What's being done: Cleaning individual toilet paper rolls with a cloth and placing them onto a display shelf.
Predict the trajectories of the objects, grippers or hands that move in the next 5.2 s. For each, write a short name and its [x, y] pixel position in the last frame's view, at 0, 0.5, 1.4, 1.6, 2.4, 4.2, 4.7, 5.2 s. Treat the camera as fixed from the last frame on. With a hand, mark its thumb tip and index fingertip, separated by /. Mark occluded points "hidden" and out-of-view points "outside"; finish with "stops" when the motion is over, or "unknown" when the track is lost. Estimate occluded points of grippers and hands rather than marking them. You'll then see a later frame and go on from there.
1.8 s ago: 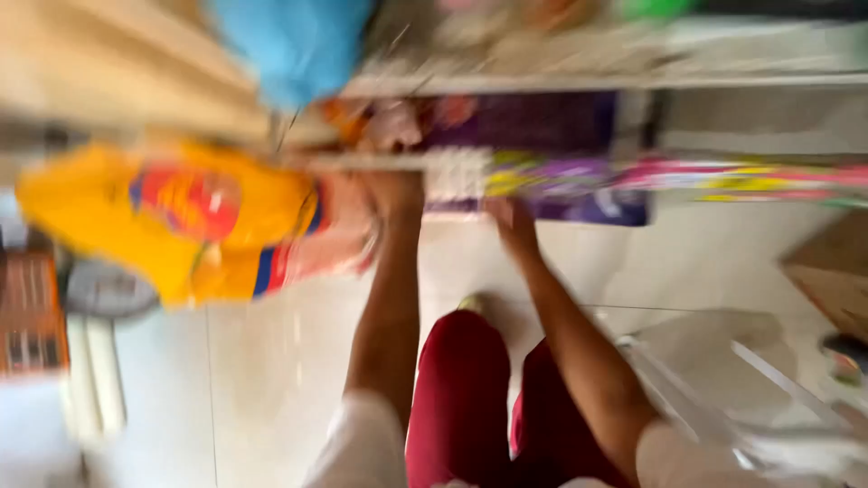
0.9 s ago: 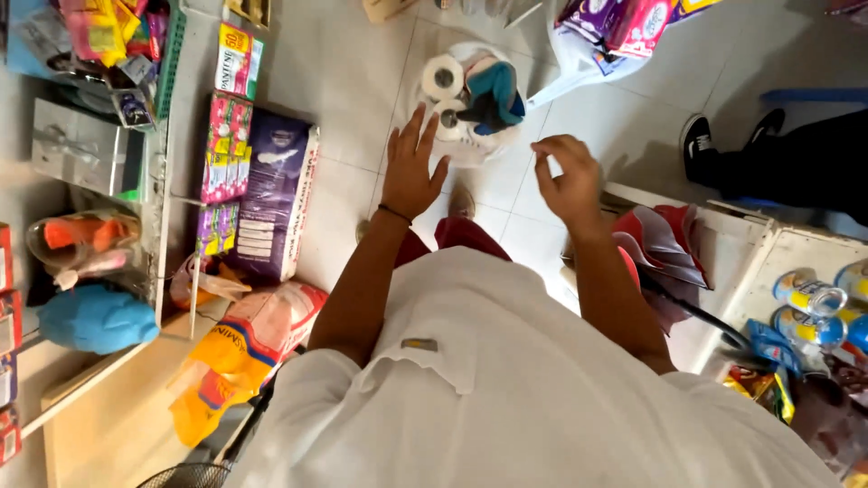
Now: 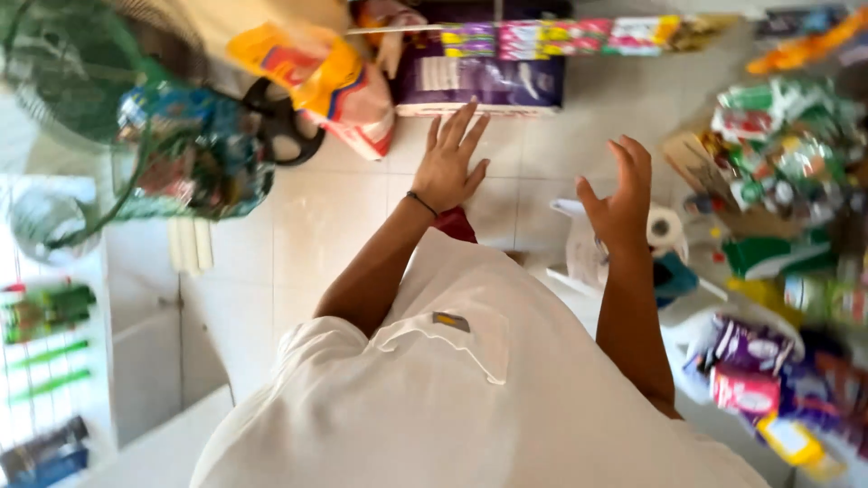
teal, blue and gray cloth: [673, 278] [673, 278] [673, 278] [835, 170] [807, 280] outside outside outside
wrapped toilet paper roll with blue label: [662, 228] [662, 228] [662, 228] [662, 228] outside outside outside outside
left hand: [486, 162]/[487, 115] [496, 148]/[499, 97] [689, 147]/[746, 108] [706, 163]/[772, 144] [763, 220]/[838, 206] unknown
right hand: [578, 181]/[606, 144] [551, 170]/[568, 128] [744, 206]/[798, 209] [743, 194]/[802, 209] [784, 302]/[795, 298] outside outside outside

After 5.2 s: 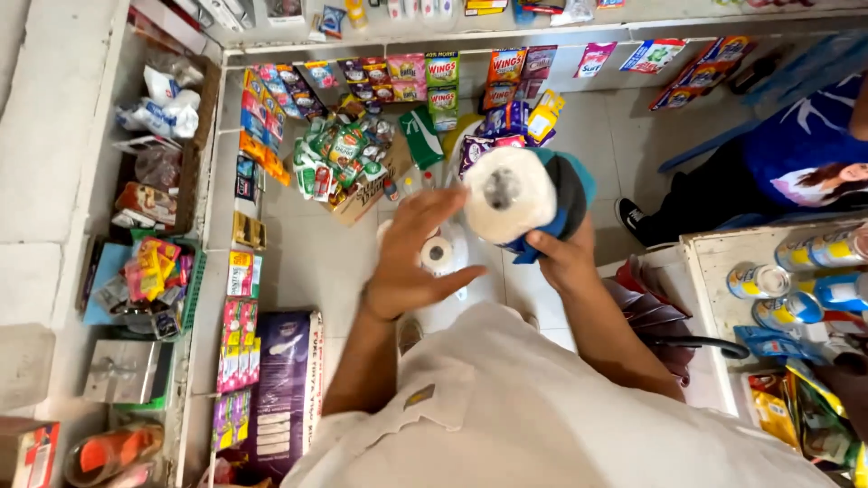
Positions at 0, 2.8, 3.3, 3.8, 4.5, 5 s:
teal, blue and gray cloth: [564, 201] [458, 225] [461, 231] [487, 242] [603, 233] [605, 239]
wrapped toilet paper roll with blue label: [509, 194] [464, 225] [465, 228] [464, 235] [544, 225] [547, 236]
left hand: [488, 283]/[464, 213] [469, 264]/[430, 198] [468, 263]/[436, 206] [489, 272]/[454, 194] [493, 365]/[494, 208] [506, 346]/[499, 171]
right hand: [528, 239]/[544, 186] [737, 158]/[681, 123] [590, 176]/[580, 144] [480, 258]/[478, 203] [584, 220]/[549, 196] [603, 217]/[565, 209]

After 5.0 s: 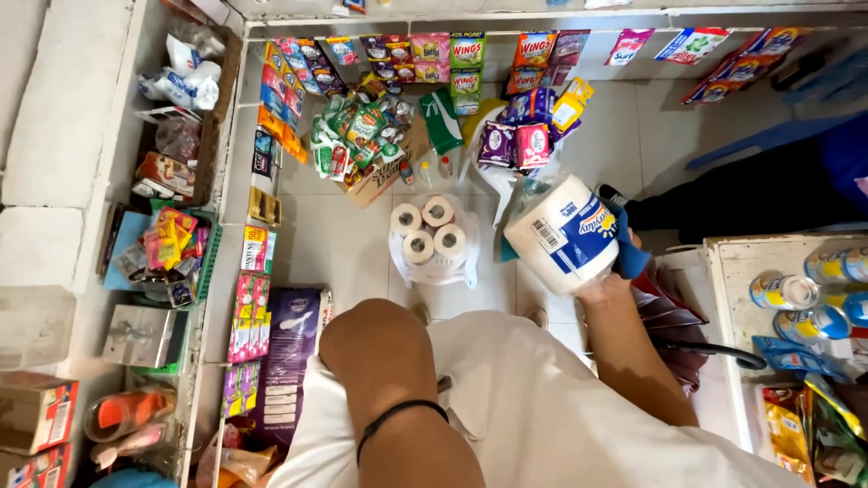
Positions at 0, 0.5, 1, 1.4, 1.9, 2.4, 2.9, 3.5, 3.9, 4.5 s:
teal, blue and gray cloth: [624, 241] [637, 246] [543, 237] [530, 243] [530, 237] [523, 236] [519, 231] [504, 239] stops
wrapped toilet paper roll with blue label: [563, 235] [575, 234] [503, 229] [491, 242] [490, 231] [487, 233] [485, 222] [473, 223] stops
left hand: [508, 361]/[509, 178] [544, 307]/[528, 161] [518, 292]/[486, 176] [500, 290]/[486, 203] [499, 282]/[479, 194] [502, 288]/[483, 193] [503, 267]/[474, 185] [504, 260]/[475, 188] [499, 260]/[470, 187] [495, 251]/[468, 185]
right hand: [624, 218]/[584, 207] [639, 222]/[594, 205] [502, 295]/[532, 219] [508, 314]/[504, 231] [501, 297]/[507, 222] [492, 295]/[507, 216] [495, 287]/[509, 209] [481, 297]/[492, 227] [485, 285]/[498, 215] [486, 291]/[494, 220]

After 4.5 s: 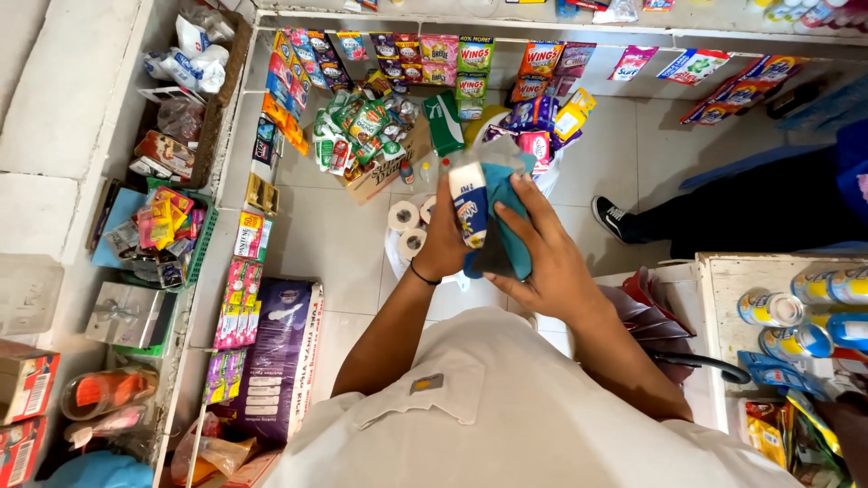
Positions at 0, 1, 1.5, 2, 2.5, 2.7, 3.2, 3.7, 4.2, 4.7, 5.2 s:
wrapped toilet paper roll with blue label: [471, 205] [473, 209] [482, 214] [490, 214] [482, 205] [479, 215] [485, 213] [484, 215] [477, 214] [482, 213] [490, 207]
left hand: [492, 238]/[468, 174] [478, 243]/[456, 170] [491, 263]/[472, 178] [508, 264]/[488, 190] [502, 247]/[475, 184] [507, 249]/[484, 187] [519, 258]/[494, 186] [515, 255]/[484, 185] [500, 241]/[471, 181] [506, 252]/[481, 187] [511, 250]/[481, 180]
right hand: [482, 273]/[494, 203] [492, 283]/[502, 203] [500, 282]/[511, 203] [499, 268]/[515, 201] [495, 264]/[514, 198] [482, 273]/[497, 206] [486, 265]/[499, 205] [494, 263]/[505, 205] [494, 264]/[500, 210] [492, 255]/[505, 196] [496, 244]/[525, 180]

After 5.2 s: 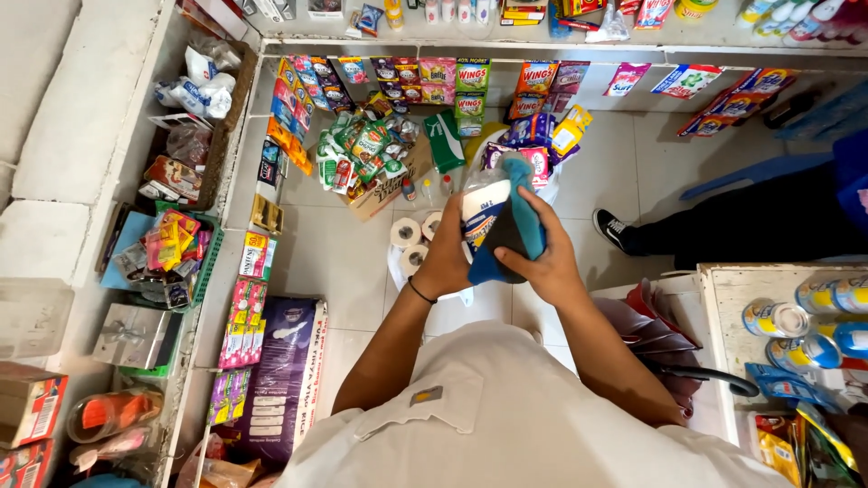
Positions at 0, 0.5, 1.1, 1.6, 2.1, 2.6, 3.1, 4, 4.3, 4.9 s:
teal, blue and gray cloth: [511, 226] [537, 233] [519, 225] [501, 248] [512, 246] [518, 242] [503, 251] [507, 250] [514, 233] [514, 227]
wrapped toilet paper roll with blue label: [486, 217] [503, 214] [487, 217] [475, 230] [478, 231] [484, 231] [475, 235] [476, 243] [477, 232] [476, 224]
left hand: [507, 259]/[476, 191] [519, 273]/[476, 176] [509, 266]/[476, 177] [475, 303]/[478, 202] [488, 305]/[483, 204] [478, 286]/[478, 202] [456, 236]/[468, 206] [498, 279]/[486, 202] [496, 283]/[475, 194] [485, 275]/[461, 195]
right hand: [492, 253]/[519, 189] [558, 214]/[532, 210] [489, 269]/[513, 210] [497, 287]/[502, 230] [500, 285]/[508, 222] [530, 244]/[531, 198] [491, 285]/[509, 227] [495, 305]/[507, 241] [518, 296]/[517, 223] [535, 271]/[525, 218]

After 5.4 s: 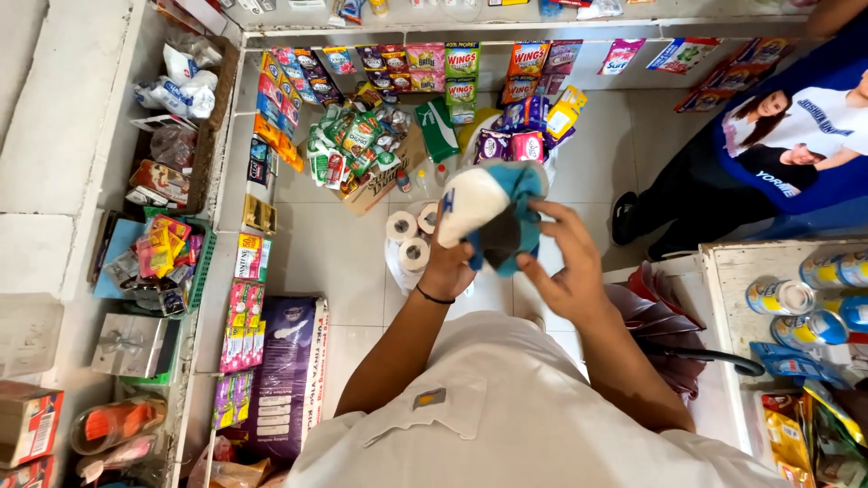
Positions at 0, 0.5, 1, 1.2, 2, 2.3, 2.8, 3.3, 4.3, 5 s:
teal, blue and gray cloth: [509, 220] [507, 226] [524, 236] [515, 229] [525, 231] [522, 230] [509, 229] [502, 216] [507, 254] [510, 247]
wrapped toilet paper roll with blue label: [471, 205] [476, 220] [495, 228] [484, 230] [501, 224] [496, 223] [478, 223] [467, 218] [472, 249] [479, 240]
left hand: [474, 251]/[458, 195] [493, 250]/[467, 185] [499, 270]/[490, 193] [496, 267]/[481, 196] [507, 260]/[499, 195] [518, 261]/[496, 200] [496, 252]/[466, 197] [480, 258]/[448, 190] [482, 287]/[467, 183] [487, 278]/[468, 191]
right hand: [514, 256]/[524, 226] [507, 263]/[511, 215] [529, 246]/[525, 205] [502, 284]/[506, 225] [531, 246]/[535, 202] [516, 264]/[535, 204] [499, 273]/[517, 211] [493, 277]/[512, 223] [490, 294]/[498, 243] [501, 304]/[506, 241]

